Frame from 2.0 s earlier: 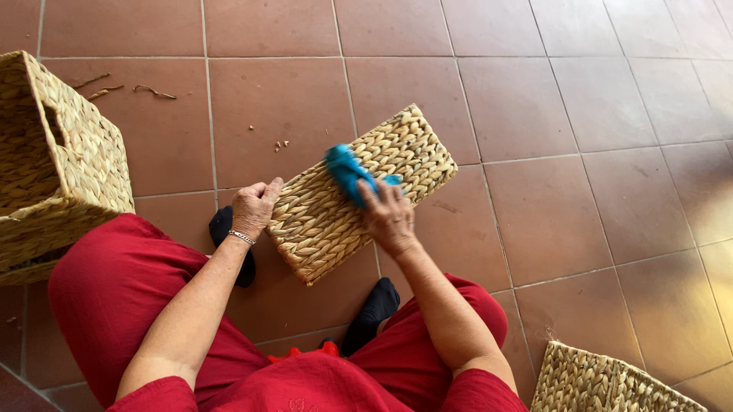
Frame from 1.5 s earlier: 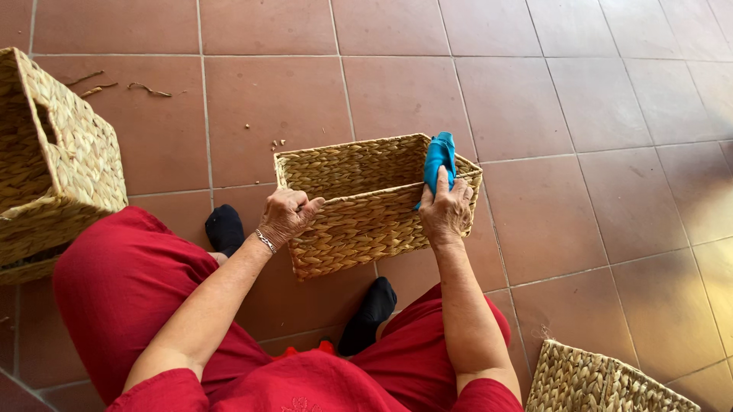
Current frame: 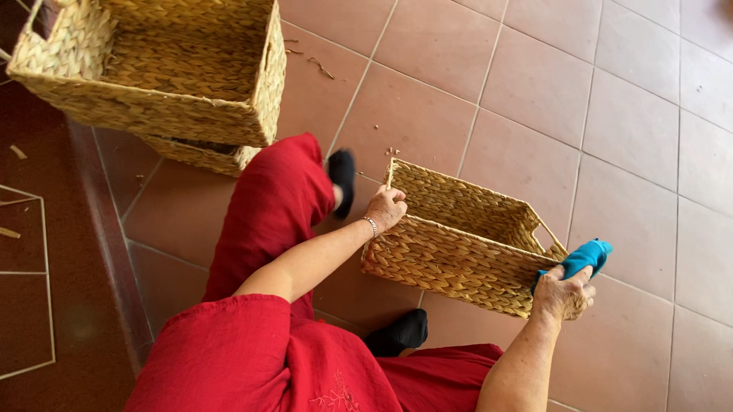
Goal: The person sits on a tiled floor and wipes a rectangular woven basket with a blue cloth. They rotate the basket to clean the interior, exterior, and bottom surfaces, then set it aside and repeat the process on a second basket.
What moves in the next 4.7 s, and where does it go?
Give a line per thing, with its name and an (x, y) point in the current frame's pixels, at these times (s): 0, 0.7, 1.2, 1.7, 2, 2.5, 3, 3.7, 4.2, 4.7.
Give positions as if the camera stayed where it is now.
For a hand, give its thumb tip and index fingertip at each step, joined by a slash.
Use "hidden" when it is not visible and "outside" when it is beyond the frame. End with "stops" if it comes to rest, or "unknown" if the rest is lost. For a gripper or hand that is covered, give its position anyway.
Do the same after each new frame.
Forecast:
rectangular woven basket: (464, 238) (468, 241) (463, 267) (453, 278) (446, 281) (445, 282) (460, 272) (455, 268) (453, 263) (456, 262)
blue cloth: (584, 259) (511, 233) (425, 298) (440, 315) (384, 293) (486, 349) (402, 247) (463, 194) (521, 229) (446, 188)
left hand: (406, 200)/(407, 194) (414, 200)/(408, 196) (390, 240)/(385, 222) (380, 246)/(379, 244) (378, 245)/(377, 244) (379, 241)/(379, 244) (371, 258)/(378, 251) (381, 285)/(368, 245) (380, 280)/(366, 241) (379, 278)/(366, 237)
right hand: (560, 266)/(595, 265) (494, 259)/(511, 238) (422, 330)/(434, 303) (423, 338)/(442, 321) (389, 331)/(394, 303) (476, 368)/(485, 356) (397, 279)/(406, 255) (464, 215)/(465, 191) (503, 236)/(519, 230) (450, 216)/(450, 193)

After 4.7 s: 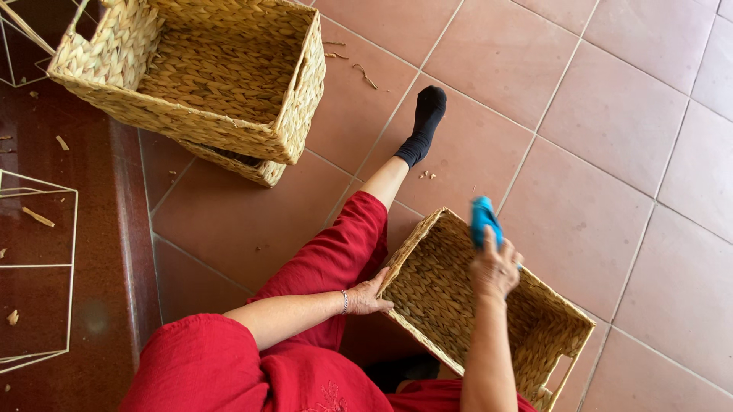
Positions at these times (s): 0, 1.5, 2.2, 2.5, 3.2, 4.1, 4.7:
rectangular woven basket: (483, 307) (485, 307) (483, 310) (530, 313) (584, 305) (575, 321) (576, 322)
blue cloth: (484, 222) (607, 328) (570, 373) (692, 347) (574, 325) (525, 311) (524, 300)
left hand: (396, 309)/(389, 261) (398, 295)/(395, 258) (397, 285)/(400, 257) (414, 300)/(417, 274) (489, 238)/(495, 200) (512, 243)/(532, 216) (519, 237)/(541, 216)
right hand: (484, 253)/(489, 229) (596, 329)/(608, 325) (560, 357)/(574, 366) (653, 356)/(683, 358) (547, 354)/(578, 336) (499, 362)/(532, 345) (486, 336)/(528, 330)

